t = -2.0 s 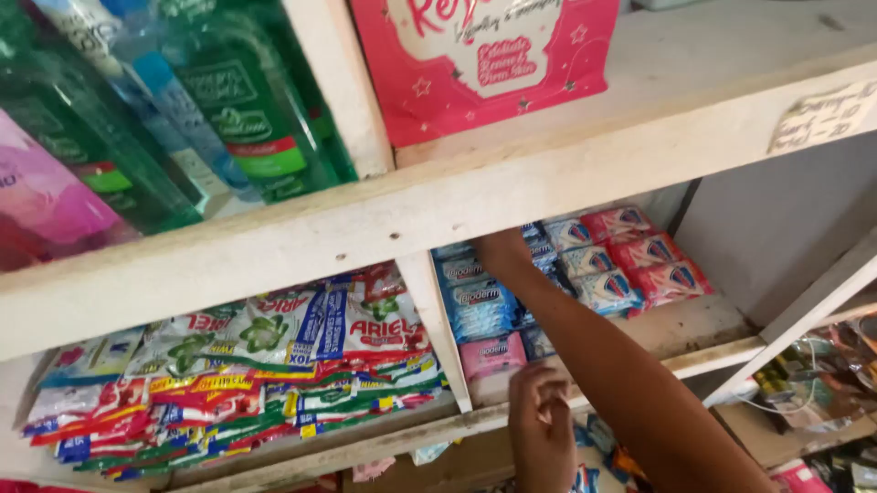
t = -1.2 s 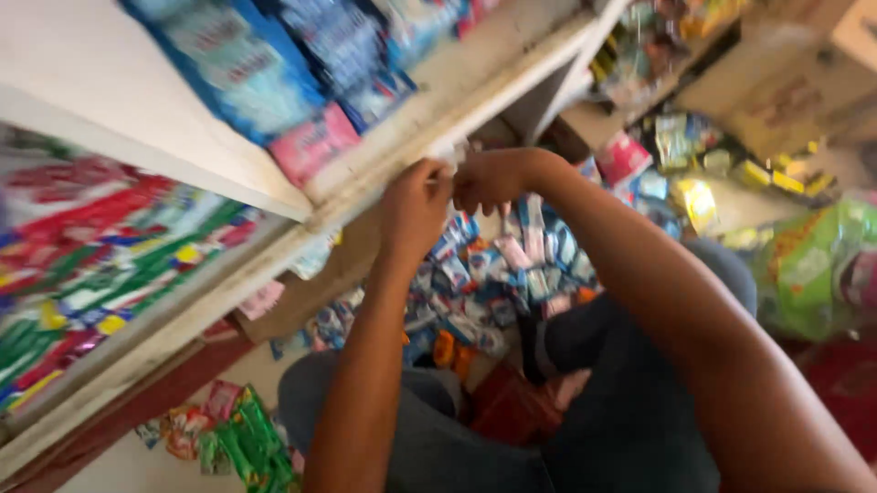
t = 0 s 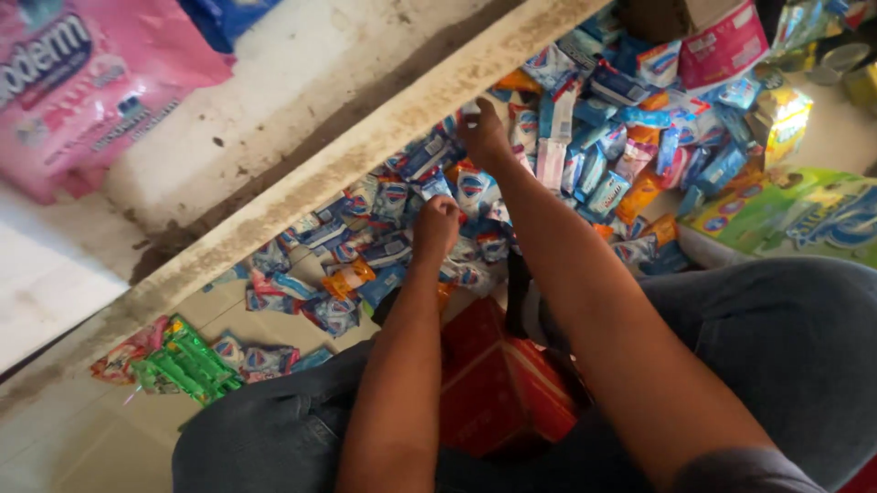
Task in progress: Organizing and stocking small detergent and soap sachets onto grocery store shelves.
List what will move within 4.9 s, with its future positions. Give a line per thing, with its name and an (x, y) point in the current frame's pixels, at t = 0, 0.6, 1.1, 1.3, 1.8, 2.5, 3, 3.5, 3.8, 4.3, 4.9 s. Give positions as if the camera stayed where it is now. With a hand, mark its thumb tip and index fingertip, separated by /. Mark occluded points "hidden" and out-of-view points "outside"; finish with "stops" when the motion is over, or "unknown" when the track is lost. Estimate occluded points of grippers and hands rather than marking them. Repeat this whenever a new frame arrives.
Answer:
light blue Bioderm soap sachet: hidden (464, 184) (455, 199) (465, 205) (458, 280) (387, 378) (275, 390) hidden hidden hidden hidden
left hand: (457, 206)/(455, 206) (453, 198)/(452, 203) (428, 192)/(431, 185) (430, 164)/(433, 164) (426, 221)/(441, 209) (329, 258)/(366, 260) (230, 269)/(231, 222) outside (24, 270)/outside (260, 244)/(245, 212) (481, 217)/(475, 195)
right hand: (459, 125)/(469, 102) (466, 192)/(468, 184) (463, 167)/(465, 168) (461, 176)/(482, 176) (489, 229)/(483, 212) (460, 154)/(471, 197) (451, 154)/(460, 153) unknown

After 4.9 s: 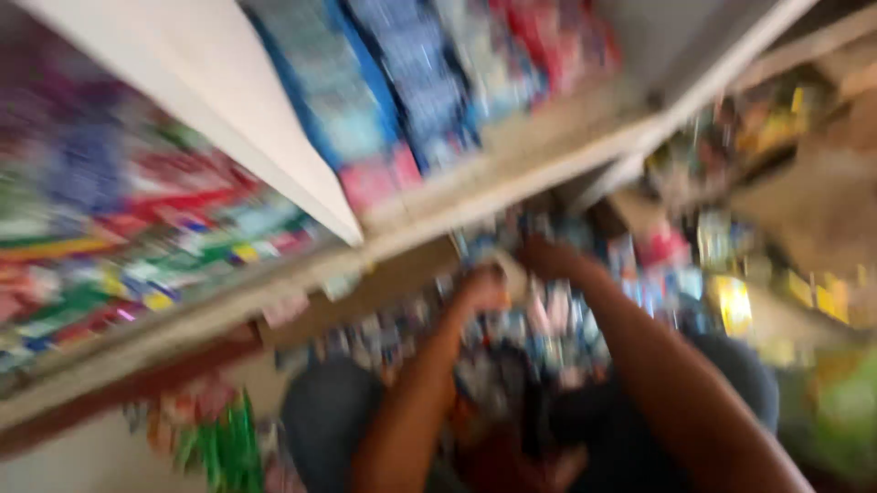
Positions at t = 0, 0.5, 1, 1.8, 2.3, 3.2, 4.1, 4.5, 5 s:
light blue Bioderm soap sachet: hidden hidden hidden hidden (456, 277) (466, 200) (426, 179) (390, 138) (316, 96)
left hand: (500, 298)/(496, 282) (452, 285)/(452, 285) (442, 292)/(441, 292) (452, 297)/(450, 298) (450, 279)/(455, 285) (424, 202)/(431, 209) (384, 196)/(385, 181) (363, 184)/(340, 164) (361, 177)/(299, 141)
right hand: (530, 268)/(525, 263) (511, 293)/(507, 291) (500, 248)/(493, 245) (480, 234)/(482, 218) (472, 293)/(472, 274) (506, 174)/(510, 182) (470, 146)/(467, 149) (443, 119)/(447, 102) (359, 123)/(364, 84)

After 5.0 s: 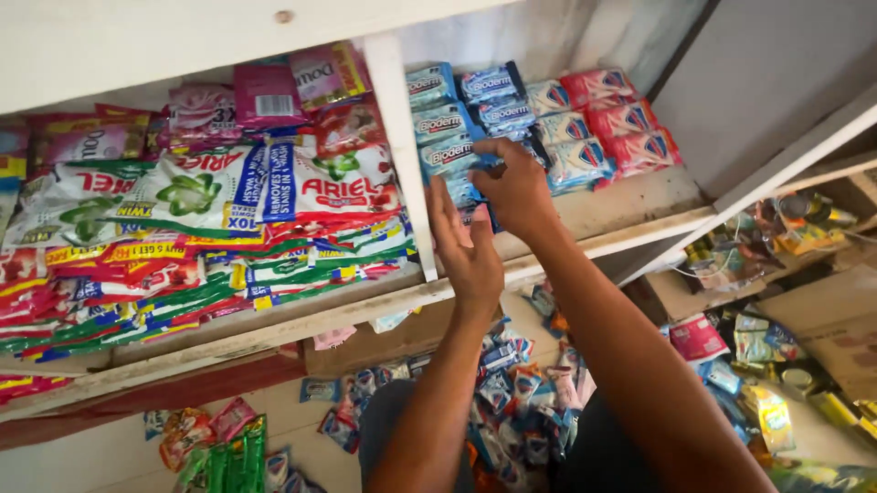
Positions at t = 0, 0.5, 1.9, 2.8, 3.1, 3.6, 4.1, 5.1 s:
dark blue Bioderm soap sachet: (512, 151) (512, 151) (512, 151) (516, 160) (511, 160) (516, 115) (479, 75) (488, 82)
dark blue Safeguard soap sachet: hidden hidden (519, 209) (554, 223) stops
left hand: (479, 212)/(435, 181) (481, 215)/(450, 188) (497, 235)/(500, 222) (487, 235)/(489, 219) (479, 234)/(481, 219) (487, 235)/(486, 217) stops
right hand: (472, 175)/(479, 149) (466, 171)/(477, 146) (528, 227)/(509, 210) (537, 192)/(527, 157) (527, 182)/(517, 153) (543, 124)/(543, 107) (497, 96)/(486, 76) (530, 199)/(528, 174)

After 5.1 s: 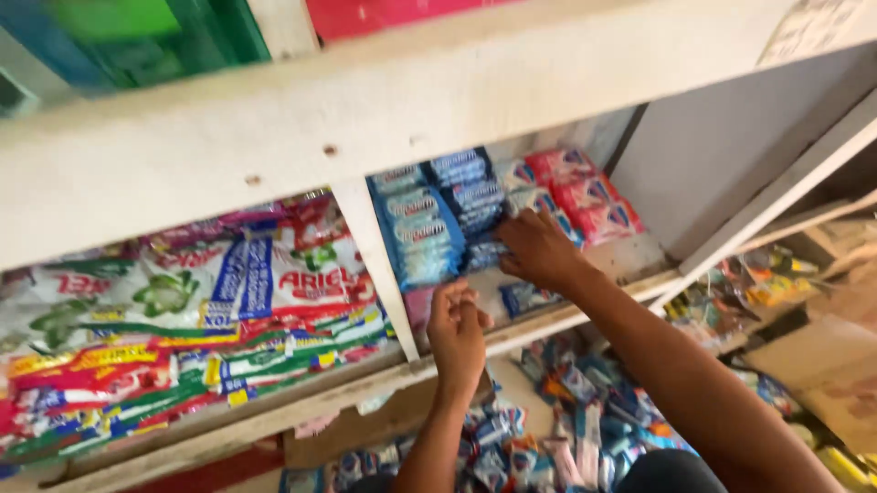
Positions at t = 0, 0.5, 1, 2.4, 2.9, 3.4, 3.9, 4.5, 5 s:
dark blue Bioderm soap sachet: (488, 248) (471, 187) (474, 187) (474, 187) (474, 187) (474, 187) hidden hidden hidden
dark blue Bioderm soap sachet: hidden (481, 245) (488, 241) (456, 171) (462, 152) stops
dark blue Bioderm soap sachet: hidden hidden hidden (483, 255) (483, 255) (480, 259) (481, 193) (471, 179) (471, 179)
left hand: (467, 301)/(470, 287) (485, 300)/(484, 284) (483, 299)/(483, 283) (475, 301)/(474, 286) (471, 297)/(472, 283) (473, 299)/(474, 286) (472, 299)/(472, 286) (467, 296)/(465, 281) (461, 294)/(450, 276)
right hand: (507, 264)/(503, 242) (485, 204)/(477, 182) (504, 214)/(504, 196) (467, 168)/(464, 139) (506, 253)/(505, 246) (495, 272)/(487, 255) (495, 217)/(489, 188) (513, 262)/(506, 254) (499, 292)/(496, 262)

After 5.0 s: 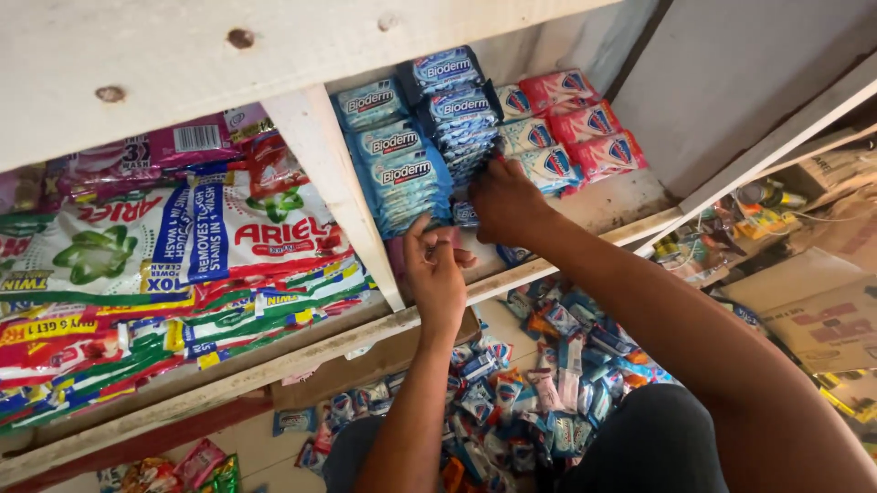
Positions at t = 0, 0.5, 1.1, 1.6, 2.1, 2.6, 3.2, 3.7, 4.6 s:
dark blue Bioderm soap sachet: (469, 211) (512, 183) (444, 75) (437, 59) (439, 49) hidden hidden hidden hidden
pink Bioderm soap sachet: (415, 251) (434, 261) (424, 260) (421, 257) (427, 249) stops
left hand: (446, 239)/(434, 219) (444, 240)/(428, 219) (441, 239)/(431, 222) (439, 237)/(429, 220) (519, 316)/(517, 306) (507, 306)/(504, 301) (503, 305)/(504, 298) (504, 306)/(503, 301) (426, 347)/(426, 350)
right hand: (486, 235)/(483, 202) (529, 208)/(513, 159) (455, 80)/(451, 44) (458, 77)/(459, 32) (535, 227)/(533, 213) (535, 293)/(531, 293) (508, 308)/(513, 304) (518, 304)/(520, 301) (467, 388)/(460, 386)

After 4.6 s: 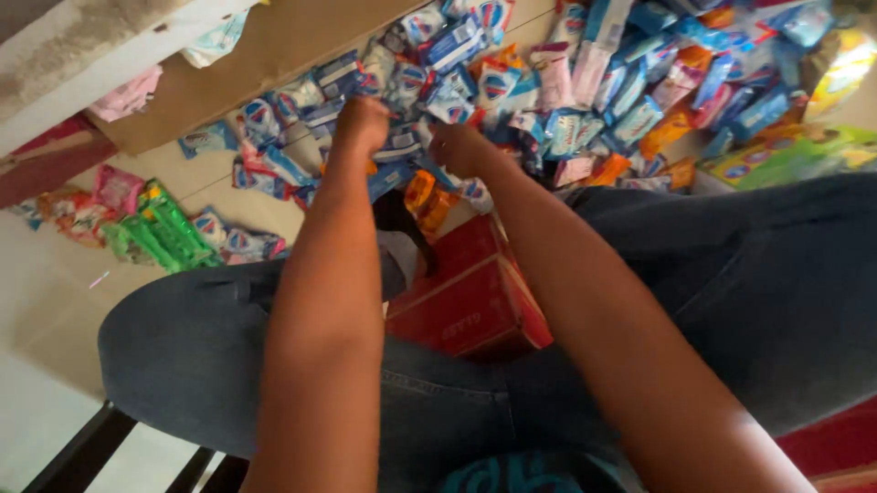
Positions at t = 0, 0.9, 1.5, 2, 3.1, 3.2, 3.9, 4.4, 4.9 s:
light blue Bioderm soap sachet: hidden (419, 183) (428, 193) (423, 128) outside outside outside outside outside
left hand: (383, 113)/(384, 117) (400, 168)/(396, 168) (438, 158)/(429, 158) (400, 114)/(412, 113) outside outside outside outside outside
right hand: (438, 166)/(431, 163) (444, 186)/(431, 181) (424, 196)/(417, 188) (432, 119)/(437, 138) outside outside outside outside outside

